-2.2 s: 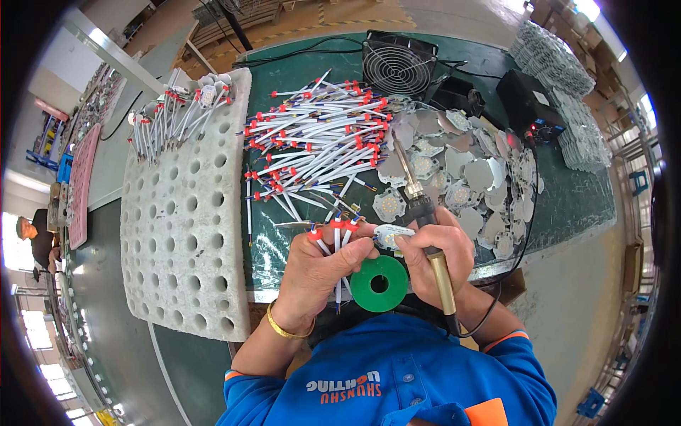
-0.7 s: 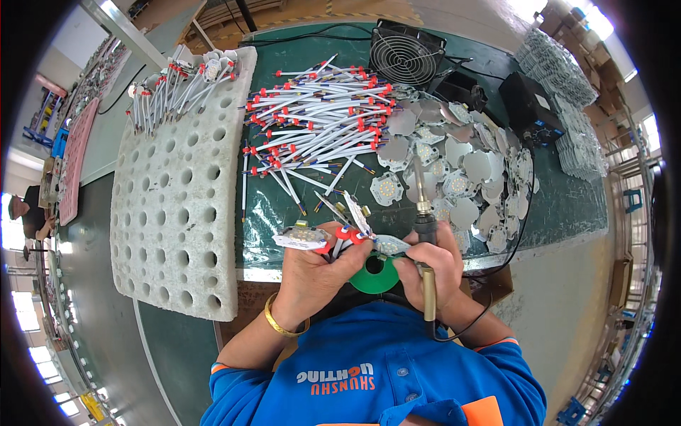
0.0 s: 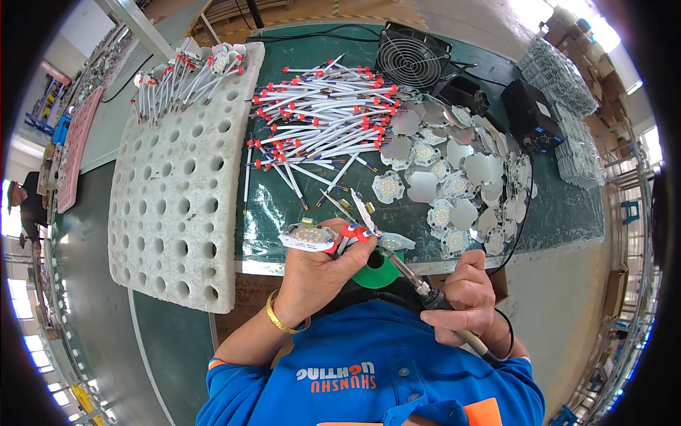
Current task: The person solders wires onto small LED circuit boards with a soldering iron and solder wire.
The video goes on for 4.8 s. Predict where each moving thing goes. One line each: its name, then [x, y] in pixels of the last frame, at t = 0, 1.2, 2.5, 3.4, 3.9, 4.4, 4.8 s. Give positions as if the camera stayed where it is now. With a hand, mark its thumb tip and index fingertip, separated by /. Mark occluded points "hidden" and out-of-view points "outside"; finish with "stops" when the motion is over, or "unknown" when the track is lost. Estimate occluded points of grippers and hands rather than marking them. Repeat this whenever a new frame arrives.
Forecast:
soldering iron: [436, 301] [433, 290] [409, 204] [402, 231] [463, 125] [407, 98] [392, 176]
bunch of wired LED boards: [345, 235] [344, 232] [335, 198] [336, 229] [338, 225] [336, 226] [246, 172]
left hand: [371, 241]/[368, 244] [371, 241]/[369, 243] [364, 212]/[372, 200] [367, 253]/[364, 233] [368, 249]/[369, 231] [357, 240]/[360, 229] [271, 190]/[278, 184]
right hand: [434, 322]/[425, 318] [432, 310]/[422, 305] [404, 229]/[411, 220] [385, 260]/[389, 250] [421, 176]/[444, 167] [392, 132]/[405, 121] [400, 199]/[395, 191]

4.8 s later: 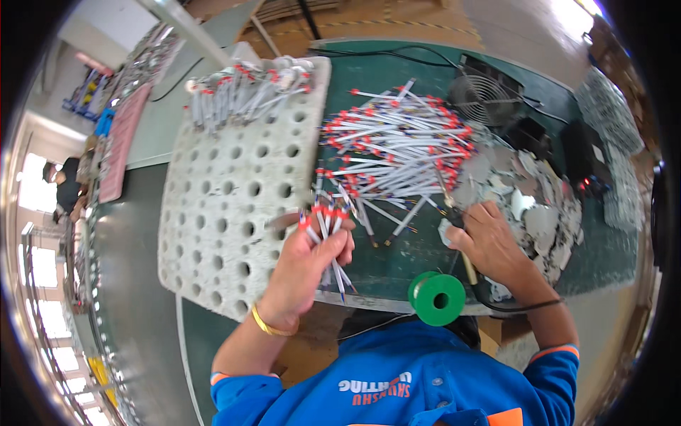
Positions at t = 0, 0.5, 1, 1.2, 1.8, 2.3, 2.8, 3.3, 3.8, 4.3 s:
soldering iron: [455, 218] [459, 211] [464, 215] [461, 216] [511, 209] [514, 194] [513, 188] [518, 192] [491, 210] [494, 190]
bunch of wired LED boards: [322, 218] [229, 72] [248, 79] stops
round white LED board: [447, 231] [447, 231] [447, 231] [456, 231] [484, 231] [481, 220] [477, 210] [481, 213] [460, 226] [463, 221]
white wire with red plug: hidden hidden hidden hidden [445, 180] [440, 201] [444, 228] [447, 233] [439, 232] [434, 228]
left hand: [343, 232]/[350, 225] [243, 79]/[245, 73] [256, 94]/[238, 90] [250, 83]/[237, 73] [440, 189]/[439, 178] [436, 201]/[436, 194] [442, 221]/[449, 221] [446, 225]/[453, 229] [437, 222]/[445, 226] [445, 231]/[445, 223]
right hand: [460, 241]/[456, 234] [462, 233]/[458, 228] [464, 243]/[459, 233] [461, 242]/[458, 231] [488, 232]/[503, 229] [487, 218]/[507, 208] [481, 211]/[502, 203] [485, 211]/[506, 207] [469, 232]/[479, 233] [473, 221]/[488, 210]

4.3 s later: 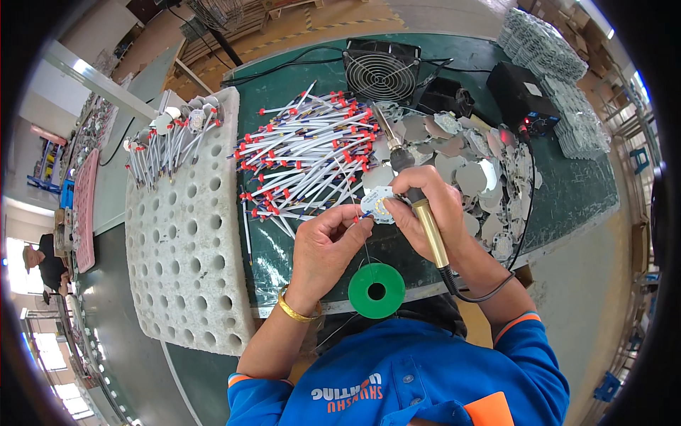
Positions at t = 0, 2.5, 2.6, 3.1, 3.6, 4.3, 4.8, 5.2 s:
soldering iron: [403, 163] [416, 223] [413, 229] [429, 191] [395, 157] [411, 167] [412, 169] [438, 169]
round white LED board: [379, 204] [331, 134] [332, 135] [348, 152] [383, 192] [387, 197] [387, 198] [369, 186]
white wire with red plug: [356, 220] [320, 172] [320, 173] hidden hidden [365, 205] [353, 236] hidden
left hand: [368, 220]/[369, 212] [334, 167]/[336, 172] [334, 166]/[336, 171] [345, 177]/[347, 183] [372, 201]/[372, 189] [368, 207]/[374, 192] [367, 203]/[375, 196] [344, 193]/[350, 181]
right hand: [390, 202]/[400, 186] [422, 248]/[416, 238] [416, 251]/[408, 245] [431, 217]/[429, 203] [396, 190]/[399, 180] [395, 197]/[407, 194] [391, 200]/[410, 198] [417, 215]/[431, 193]

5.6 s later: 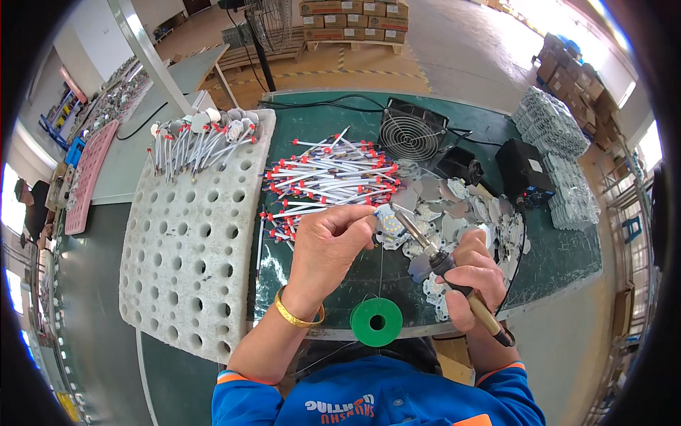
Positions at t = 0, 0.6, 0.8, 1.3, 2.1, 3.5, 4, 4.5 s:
soldering iron: [443, 263] [438, 271] [440, 272] [440, 262] [423, 230] [418, 244] [464, 228] [442, 225]
round white LED board: [393, 219] [397, 220] [398, 221] [393, 225] [408, 262] [379, 184] [342, 170] [356, 205]
white wire with red plug: hidden hidden hidden hidden [387, 265] [378, 202] [350, 199] [360, 232]
round white LED board: hidden hidden hidden hidden hidden hidden [415, 247] [395, 245]
white wire with red plug: hidden hidden hidden hidden hidden hidden [368, 219] [380, 234]
left hand: [366, 223]/[375, 213] [368, 228]/[375, 220] [369, 227]/[377, 220] [366, 225]/[380, 221] [390, 248]/[392, 253] [383, 210]/[375, 201] [373, 202]/[372, 195] [384, 235]/[379, 234]
right hand: [444, 293]/[451, 274] [440, 293]/[441, 284] [442, 292]/[441, 287] [438, 281]/[442, 276] [418, 258]/[428, 247] [423, 270]/[416, 261] [423, 255]/[448, 245] [398, 259]/[426, 248]

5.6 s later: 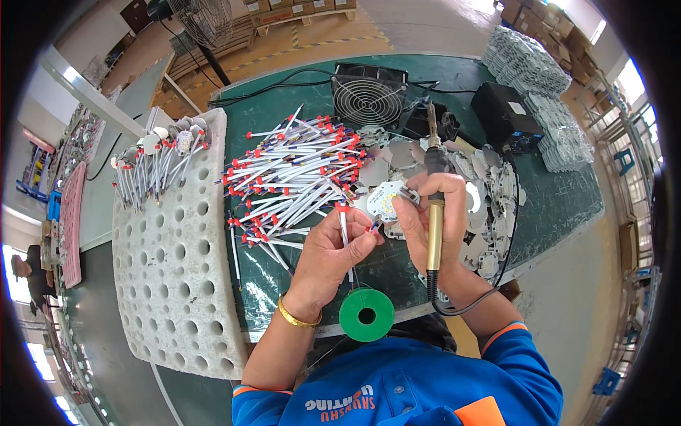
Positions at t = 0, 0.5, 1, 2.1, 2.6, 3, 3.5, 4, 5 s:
soldering iron: [435, 162] [433, 165] [425, 179] [411, 165] [417, 168] [436, 246] [419, 263] [416, 265] [434, 199]
round white LED board: [338, 190] [346, 193] [343, 196] [338, 202] [311, 191] [286, 184] [287, 184] [286, 187] [321, 189]
white wire with red plug: [344, 224] [350, 228] [348, 228] [337, 234] [320, 227] [302, 220] [304, 222] [303, 225] [326, 224]
round white LED board: [388, 200] [386, 204] [379, 220] [370, 209] [355, 199] [334, 180] [338, 183] [338, 184] [365, 201]
white wire with red plug: [373, 230] [375, 233] [371, 236] [353, 230] [347, 223] [341, 217] [333, 208] [333, 210] hidden
left hand: [368, 225]/[371, 224] [366, 225]/[377, 230] [364, 227]/[374, 228] [367, 231]/[360, 242] [351, 223]/[348, 233] [332, 211]/[330, 219] [335, 214]/[337, 220] [334, 214]/[334, 224] [353, 226]/[353, 233]
right hand: [395, 203]/[420, 189] [394, 205]/[422, 192] [386, 223]/[412, 210] [379, 209]/[402, 195] [379, 215]/[402, 194] [449, 303]/[439, 257] [428, 282]/[417, 281] [423, 281]/[415, 284] [433, 232]/[433, 217]

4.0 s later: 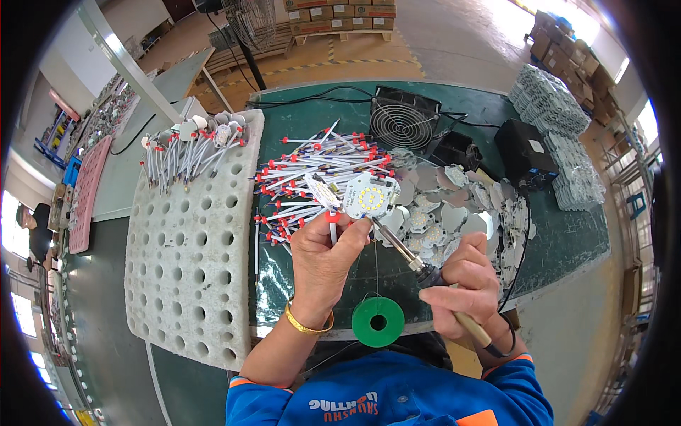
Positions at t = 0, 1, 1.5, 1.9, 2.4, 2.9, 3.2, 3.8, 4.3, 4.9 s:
soldering iron: [431, 278] [454, 219] [425, 201] [436, 207] [429, 215] [421, 224] [461, 250] [442, 278] [437, 275] [444, 268]
round white LED board: [322, 192] [353, 199] [356, 202] [360, 206] [359, 206] [352, 209] [339, 200] stops
white wire with red plug: [333, 229] [353, 232] [356, 230] [361, 237] [361, 238] [354, 240] [340, 237] [341, 232] stops
round white LED board: [370, 196] [391, 215] [400, 226] [406, 229] [404, 233] [399, 239] [388, 234] [393, 232] [392, 231] [388, 230]
white wire with red plug: [363, 219] hidden hidden [387, 235] hidden hidden hidden [375, 225] [375, 225] hidden
left hand: [363, 222]/[362, 232] [378, 237]/[376, 243] [386, 233]/[387, 224] [378, 237]/[387, 224] [383, 241]/[390, 228] [381, 241]/[385, 233] [369, 237]/[369, 230] [370, 237]/[370, 227] [371, 234]/[370, 225] [366, 233]/[369, 226]
right hand: [435, 295]/[429, 294] [449, 249]/[452, 235] [415, 232]/[424, 221] [420, 230]/[431, 228] [412, 238]/[424, 238] [401, 251]/[419, 244] [445, 288]/[454, 265] [446, 297]/[442, 293] [441, 290]/[435, 288] [447, 284]/[446, 280]

